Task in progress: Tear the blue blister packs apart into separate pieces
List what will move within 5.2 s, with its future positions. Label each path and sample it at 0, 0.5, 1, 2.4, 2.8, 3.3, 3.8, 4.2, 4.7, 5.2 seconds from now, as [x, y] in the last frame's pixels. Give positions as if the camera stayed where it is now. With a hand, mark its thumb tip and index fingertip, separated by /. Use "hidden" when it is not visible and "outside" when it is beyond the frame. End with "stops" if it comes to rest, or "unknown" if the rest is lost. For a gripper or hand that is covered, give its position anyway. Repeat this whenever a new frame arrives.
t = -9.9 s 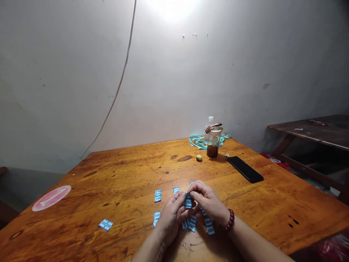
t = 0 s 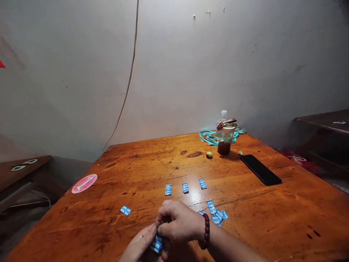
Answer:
stack of blue blister packs: [158, 242] [171, 179] [168, 185] [169, 187] [172, 189] [176, 187] [177, 186] [176, 191] [177, 191] [179, 190]
right hand: [162, 226]/[157, 227] [197, 229]/[190, 217] [186, 184]/[182, 182] [204, 162]/[203, 161] [184, 186]/[180, 183] [184, 185]/[183, 189] [183, 185]/[184, 187] [182, 189]/[183, 193] [182, 190]/[181, 193] [182, 195]/[179, 189]

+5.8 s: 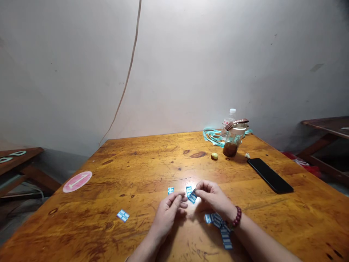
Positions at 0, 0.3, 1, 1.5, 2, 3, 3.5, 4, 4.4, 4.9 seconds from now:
stack of blue blister packs: [193, 196] [196, 216] stops
left hand: [181, 195]/[185, 195] [175, 192]/[179, 190] [179, 195]/[183, 194] [180, 195]/[183, 194] [191, 207]/[195, 205] [197, 200]/[199, 201] [193, 197]/[191, 199] [198, 201]/[200, 203] [203, 205]/[205, 207] [199, 203]/[200, 201]
right hand: [195, 193]/[197, 195] [198, 208]/[197, 210] [197, 207]/[194, 209] [198, 204]/[193, 201] [225, 215]/[221, 207] [202, 209]/[203, 204] [207, 198]/[207, 200] [204, 200]/[205, 205] [204, 201]/[204, 206] [234, 233]/[229, 223]

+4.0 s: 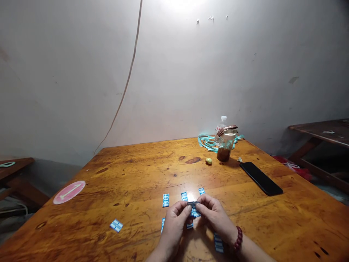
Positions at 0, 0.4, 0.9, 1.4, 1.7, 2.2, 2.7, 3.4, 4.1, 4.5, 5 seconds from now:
stack of blue blister packs: [193, 209] [195, 211] [192, 207] [189, 204] [184, 203] [186, 205] [190, 206] stops
blue blister pack strip: hidden hidden [223, 230] [205, 201] [194, 199] [192, 208] hidden hidden hidden hidden hidden
left hand: [191, 206]/[194, 207] [196, 209]/[199, 212] [193, 207]/[194, 206] [190, 204]/[191, 205] [185, 202]/[186, 204] [189, 203]/[188, 205] [190, 204]/[192, 206] [192, 207]/[193, 205] stops
right hand: [197, 203]/[199, 209] [198, 205]/[197, 210] [227, 237]/[223, 227] [207, 204]/[210, 205] [194, 195]/[195, 199] [194, 206]/[189, 197] [196, 202]/[195, 204] [222, 231]/[218, 222] [222, 233]/[219, 229] [223, 234]/[219, 229] [220, 233]/[217, 235]

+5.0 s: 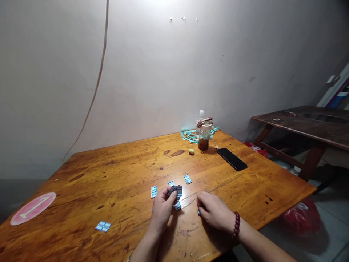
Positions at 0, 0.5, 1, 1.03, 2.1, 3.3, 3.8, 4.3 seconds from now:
blue blister pack strip: [200, 212] [208, 206] [206, 205] [205, 205] [207, 209] [175, 179] stops
right hand: [203, 207]/[201, 209] [211, 200]/[208, 200] [209, 205]/[205, 206] [209, 205]/[205, 206] [210, 208]/[203, 204] [175, 183]/[173, 181] [178, 181]/[178, 187] [178, 182]/[180, 185]

